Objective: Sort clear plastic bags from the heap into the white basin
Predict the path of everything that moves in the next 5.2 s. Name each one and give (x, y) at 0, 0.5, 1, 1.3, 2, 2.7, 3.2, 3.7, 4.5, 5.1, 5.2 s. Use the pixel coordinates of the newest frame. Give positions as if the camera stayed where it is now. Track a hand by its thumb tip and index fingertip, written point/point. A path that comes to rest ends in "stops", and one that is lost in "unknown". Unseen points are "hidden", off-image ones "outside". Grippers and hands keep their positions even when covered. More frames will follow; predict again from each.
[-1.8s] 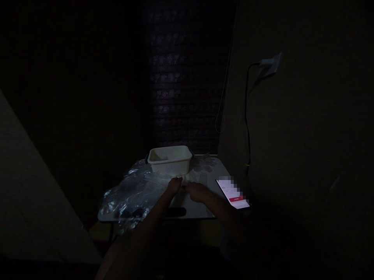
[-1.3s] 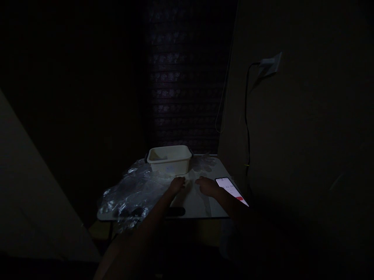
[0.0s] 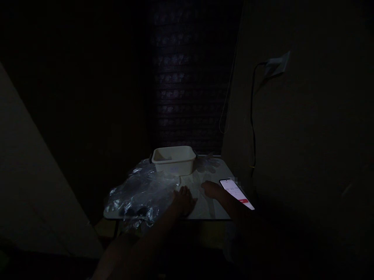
clear plastic bag: (198, 194) (198, 195) (199, 195) (198, 195) (198, 195) (198, 194) (199, 189) (195, 186) (196, 191) (200, 192) (200, 193)
left hand: (197, 200)/(190, 192) (198, 201)/(190, 191) (199, 199)/(191, 191) (199, 199)/(192, 193) (190, 221)/(196, 202) (191, 211)/(194, 215) (184, 202)/(185, 201) (186, 197)/(185, 200) (186, 198)/(183, 195) (191, 199)/(186, 194) (191, 198)/(187, 193)
right hand: (206, 191)/(203, 191) (196, 194)/(191, 188) (203, 188)/(199, 183) (203, 189)/(198, 186) (221, 202)/(210, 196) (212, 211)/(206, 201) (208, 198)/(206, 196) (208, 195)/(208, 193) (212, 200)/(210, 194) (215, 199)/(213, 188) (215, 199)/(213, 187)

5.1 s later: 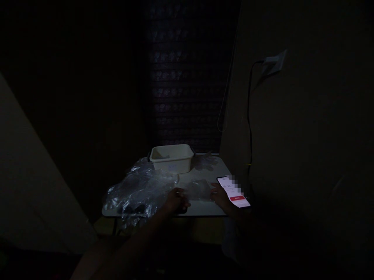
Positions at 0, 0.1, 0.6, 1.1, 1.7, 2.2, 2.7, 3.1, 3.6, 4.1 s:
left hand: (188, 196)/(184, 191) (188, 195)/(184, 191) (184, 199)/(183, 192) (184, 198)/(184, 191) (184, 197)/(184, 192) (187, 194)/(187, 189) (199, 200)/(193, 189) (199, 197)/(196, 187) (197, 193)/(191, 184) (197, 194)/(188, 185)
right hand: (212, 196)/(210, 185) (212, 196)/(210, 184) (214, 195)/(211, 183) (213, 196)/(210, 183) (213, 196)/(208, 183) (214, 196)/(209, 185) (213, 192)/(210, 193) (196, 193)/(195, 185) (201, 191)/(202, 183) (201, 195)/(203, 185)

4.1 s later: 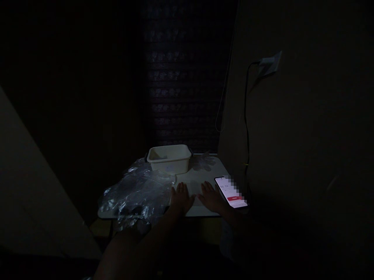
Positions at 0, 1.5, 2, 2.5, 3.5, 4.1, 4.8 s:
clear plastic bag: (195, 194) (195, 191) (195, 180) (191, 192) (193, 188) (192, 186) (195, 190)
left hand: (194, 195)/(186, 185) (199, 206)/(199, 207) (182, 173)/(184, 174) (184, 183)/(185, 184) (183, 185)/(185, 181) (180, 181)/(183, 182) (184, 189)/(181, 181)
right hand: (198, 196)/(201, 185) (205, 181)/(203, 175) (213, 171)/(203, 178) (201, 184)/(200, 184) (205, 185)/(203, 181) (207, 184)/(205, 182) (207, 183)/(206, 177)

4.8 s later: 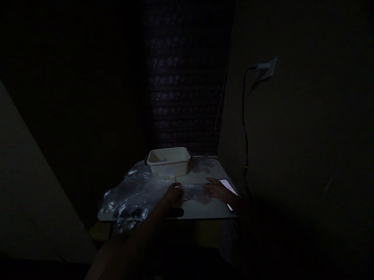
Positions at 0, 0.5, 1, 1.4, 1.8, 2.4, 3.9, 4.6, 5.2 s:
left hand: (183, 192)/(181, 183) (183, 195)/(183, 184) (187, 198)/(185, 187) (188, 198)/(186, 189) (187, 198)/(185, 188) (201, 216)/(191, 192) (200, 220)/(190, 196) (200, 219)/(190, 196) (193, 220)/(190, 207)
right hand: (206, 186)/(206, 179) (208, 187)/(207, 181) (208, 186)/(208, 180) (209, 186)/(209, 179) (208, 188)/(208, 179) (202, 191)/(196, 184) (201, 198)/(201, 189) (208, 191)/(209, 184) (223, 181)/(218, 178)

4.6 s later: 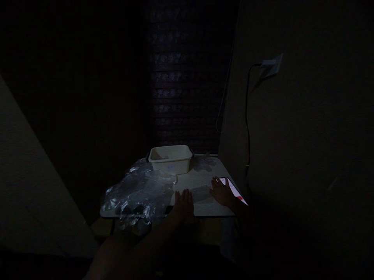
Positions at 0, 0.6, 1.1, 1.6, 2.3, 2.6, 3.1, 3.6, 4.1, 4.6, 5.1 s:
clear plastic bag: (199, 194) (199, 197) (200, 200) (199, 199) (194, 190) (193, 186) (192, 185) (193, 190) (195, 195) (195, 203) hidden
left hand: (201, 217)/(191, 194) (194, 218)/(192, 204) (194, 217)/(195, 216) (201, 218)/(199, 217) (189, 187)/(188, 189) (188, 187)/(186, 189) (184, 186)/(186, 182) (184, 186)/(185, 188) (186, 193)/(188, 184) (205, 221)/(198, 192) (202, 219)/(198, 196)
right hand: (210, 189)/(210, 182) (224, 180)/(219, 176) (210, 197)/(214, 206) unknown

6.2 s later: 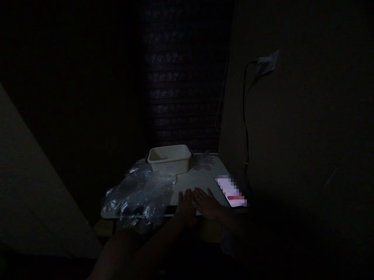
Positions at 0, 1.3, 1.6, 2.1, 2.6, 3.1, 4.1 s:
clear plastic bag: hidden (199, 205) (197, 203) (193, 195) (184, 193) (175, 160) (162, 165)
right hand: (194, 204)/(191, 194) (205, 190)/(199, 179) (203, 189)/(199, 181) (190, 192)/(189, 192) (186, 185)/(185, 187) (177, 156)/(177, 158) (162, 162)/(161, 163)

